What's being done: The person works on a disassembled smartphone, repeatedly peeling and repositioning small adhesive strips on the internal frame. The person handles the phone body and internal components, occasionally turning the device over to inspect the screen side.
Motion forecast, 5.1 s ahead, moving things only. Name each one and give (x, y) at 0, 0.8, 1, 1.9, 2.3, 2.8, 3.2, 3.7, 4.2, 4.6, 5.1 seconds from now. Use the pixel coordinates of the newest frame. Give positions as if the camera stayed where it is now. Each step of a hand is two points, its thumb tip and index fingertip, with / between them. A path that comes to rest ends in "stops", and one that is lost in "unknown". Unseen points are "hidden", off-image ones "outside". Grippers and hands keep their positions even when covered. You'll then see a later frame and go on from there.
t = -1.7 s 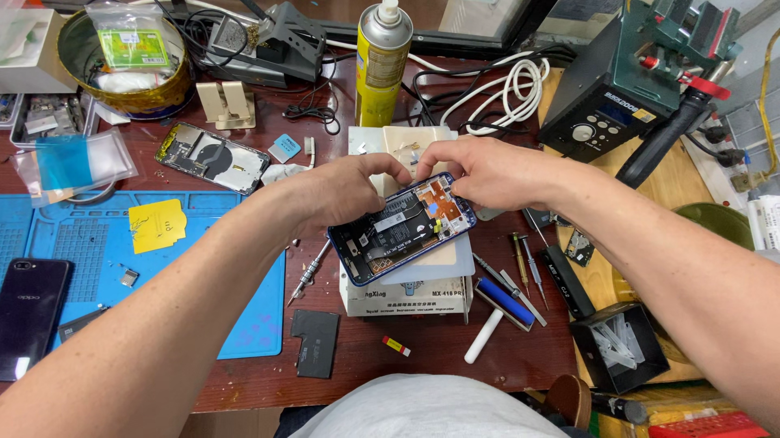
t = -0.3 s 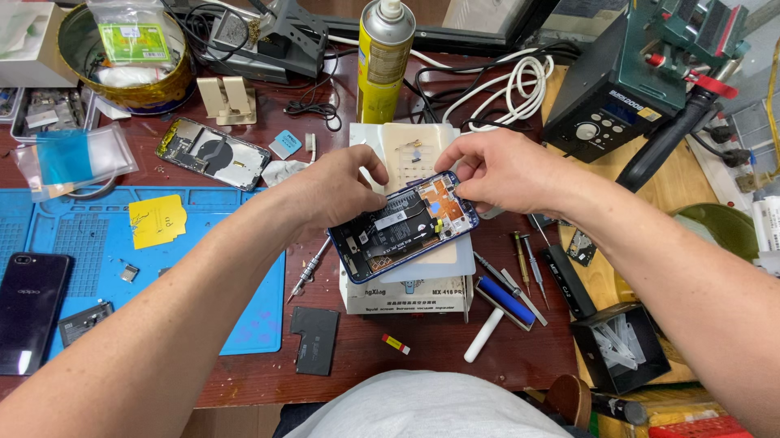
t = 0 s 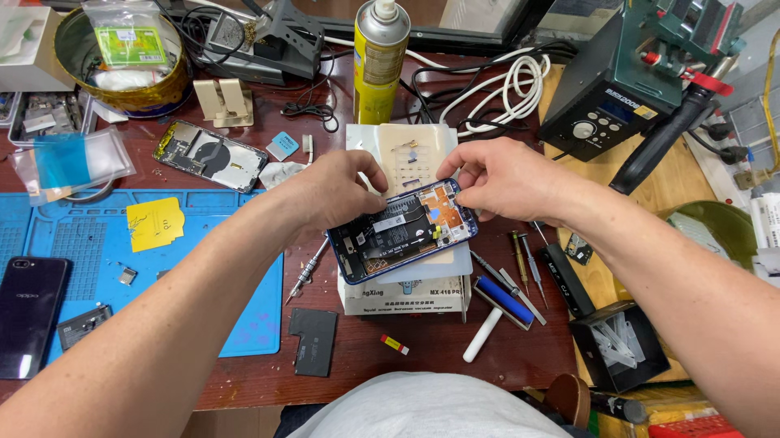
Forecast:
tiny thin dark blue strip: (411, 183) (411, 183) (411, 183) (420, 165) (433, 171) (439, 175) (439, 192) stops
left hand: (384, 209)/(382, 196) (385, 185)/(392, 183) (390, 180)/(390, 181) (372, 193)/(350, 190) (359, 215)/(355, 220) (372, 229)/(362, 216) (366, 230)/(358, 215) (362, 229)/(358, 213) (410, 218)/(395, 196) (417, 212)/(419, 181) (415, 210)/(427, 182)
right hand: (458, 199)/(440, 181) (437, 170)/(433, 164) (430, 171)/(424, 163) (434, 168)/(434, 165) (444, 175)/(444, 178) (457, 174)/(453, 171) (456, 192)/(452, 191) (451, 190)/(451, 193) stops

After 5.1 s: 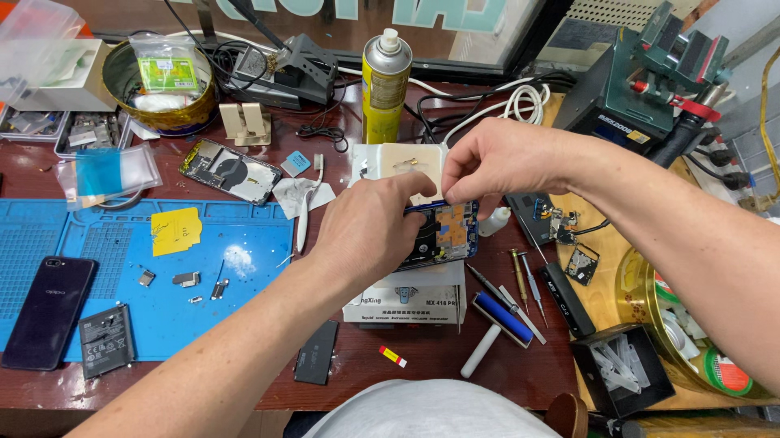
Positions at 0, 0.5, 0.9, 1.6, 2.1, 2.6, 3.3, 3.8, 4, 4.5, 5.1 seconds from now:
opened blue smartphone frame: (409, 238) (409, 235) (409, 236) (404, 234) (404, 235) (412, 237) (415, 233) (413, 235) (413, 235) (410, 240) (413, 260)
tiny thin dark blue strip: (436, 202) (441, 198) (439, 198) hidden hidden hidden hidden hidden hidden (511, 185) (478, 168)
left hand: (416, 217)/(427, 191) (415, 215)/(429, 194) (414, 216)/(426, 198) (395, 200)/(413, 195) (395, 203)/(415, 197) (398, 200)/(410, 195) (397, 195)/(409, 192) (396, 198)/(409, 192) (395, 199)/(409, 194) (393, 203)/(407, 194) (433, 180)/(431, 139)
right hand: (445, 198)/(449, 200) (455, 200)/(438, 192) (455, 198)/(440, 193) (439, 196)/(429, 188) (467, 177)/(460, 172) (480, 240)/(473, 239) (447, 274)/(459, 261) (461, 247)/(466, 237) (463, 241)/(470, 236) (526, 183)/(542, 161) (497, 174)/(514, 131)

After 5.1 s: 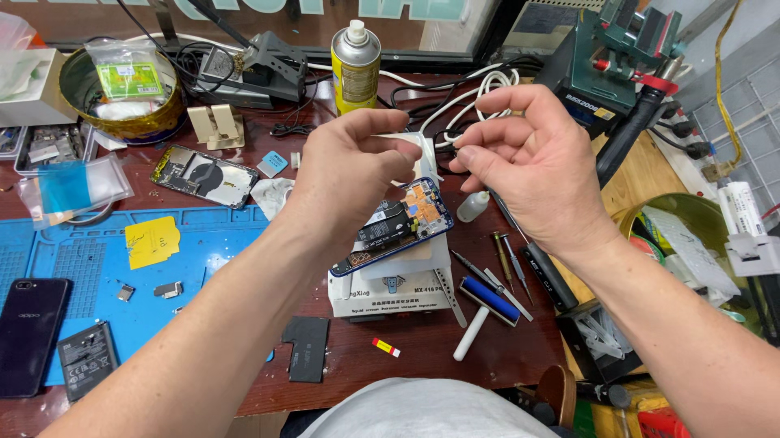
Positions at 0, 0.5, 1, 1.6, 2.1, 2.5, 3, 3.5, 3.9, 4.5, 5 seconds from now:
tiny thin dark blue strip: (451, 148) (441, 147) (437, 151) (439, 151) (451, 148) (447, 148) (450, 149) (447, 174) (441, 171) (439, 170) (420, 170)
left hand: (409, 163)/(405, 124) (429, 146)/(418, 121) (431, 157)/(412, 125) (431, 157)/(412, 125) (426, 152)/(418, 139) (431, 151)/(428, 137) (434, 149)/(429, 137) (436, 166)/(413, 134) (433, 170)/(412, 141) (423, 168)/(409, 154) (413, 171)/(413, 157)
right hand: (470, 152)/(483, 110) (458, 148)/(466, 103) (464, 143)/(463, 97) (462, 146)/(462, 98) (467, 145)/(489, 90) (462, 155)/(486, 101) (462, 159)/(484, 104) (466, 144)/(453, 121) (451, 167)/(440, 163) (462, 160)/(448, 156) (458, 156)/(450, 156)

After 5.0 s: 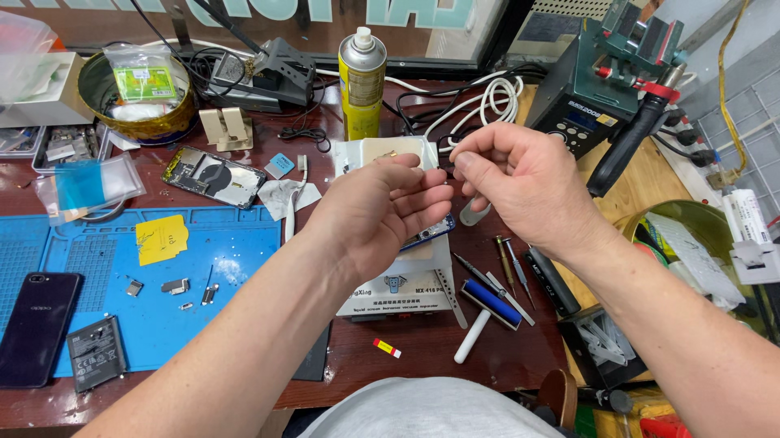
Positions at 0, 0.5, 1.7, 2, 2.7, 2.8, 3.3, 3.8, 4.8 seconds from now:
opened blue smartphone frame: (424, 231) (424, 231) (424, 231) (424, 231) (377, 220) (377, 220) (376, 225) stops
tiny thin dark blue strip: (423, 172) (444, 173) (434, 173) (412, 180) (406, 189) stops
left hand: (416, 172)/(416, 159) (425, 174)/(416, 162) (376, 183)/(374, 146) (377, 183)/(389, 133) (375, 192)/(393, 143) (375, 192)/(393, 143) (395, 187)/(389, 151) stops
right hand: (460, 158)/(453, 158) (458, 169)/(451, 169) (446, 172)/(447, 167) (422, 177)/(425, 172) (416, 185)/(419, 181) stops

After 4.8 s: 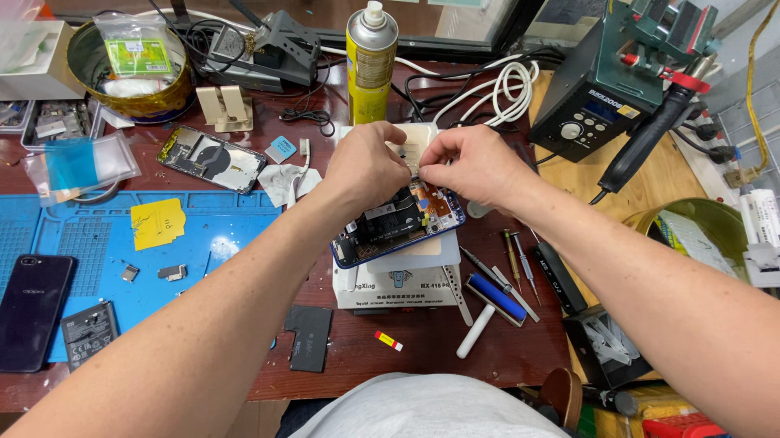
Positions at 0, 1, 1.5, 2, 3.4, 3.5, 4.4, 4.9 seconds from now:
tiny thin dark blue strip: (416, 178) (415, 180) (414, 180) (417, 178) (415, 174) (414, 175) (428, 138) (427, 125)
left hand: (402, 172)/(399, 142) (400, 166)/(399, 143) (407, 178)/(406, 146) (405, 173)/(401, 148) (383, 173)/(405, 142) (383, 175)/(405, 141) (403, 170)/(405, 144) (410, 118)/(416, 116)
right hand: (424, 174)/(426, 172) (423, 177)/(425, 174) (424, 178)/(427, 175) (427, 174)/(426, 173) (427, 174)/(424, 168) (425, 175)/(423, 169) (437, 145)/(437, 142) (437, 124)/(436, 116)

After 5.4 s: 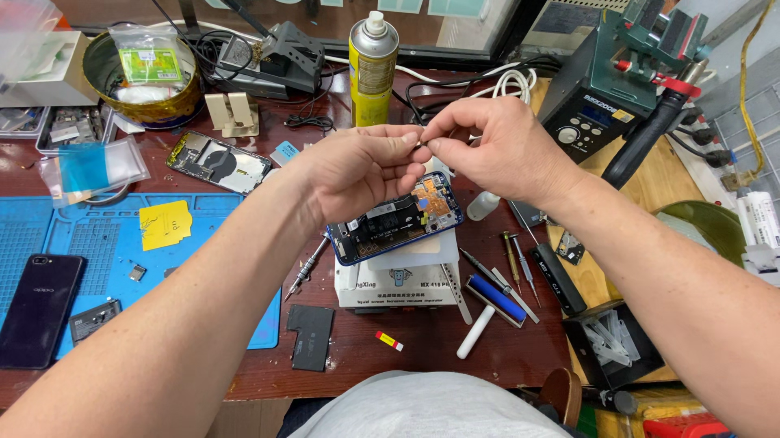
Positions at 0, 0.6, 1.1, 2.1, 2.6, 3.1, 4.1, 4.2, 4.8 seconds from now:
tiny thin dark blue strip: (420, 144) (419, 145) (418, 154) (411, 178) (417, 175) (413, 179) hidden hidden hidden
left hand: (412, 134)/(427, 136) (406, 133)/(421, 135) (406, 147)/(411, 141) (390, 178)/(403, 151) (403, 176)/(398, 154) (403, 176)/(398, 155) (409, 177)/(404, 160) (400, 176)/(404, 158) (390, 181)/(407, 158)
right hand: (436, 143)/(430, 140) (436, 143)/(430, 145) (434, 154)/(430, 151) (424, 176)/(422, 175) (428, 171)/(422, 166) (422, 177)/(422, 175) (422, 181)/(424, 171) (421, 181)/(423, 172) (413, 181)/(417, 171)

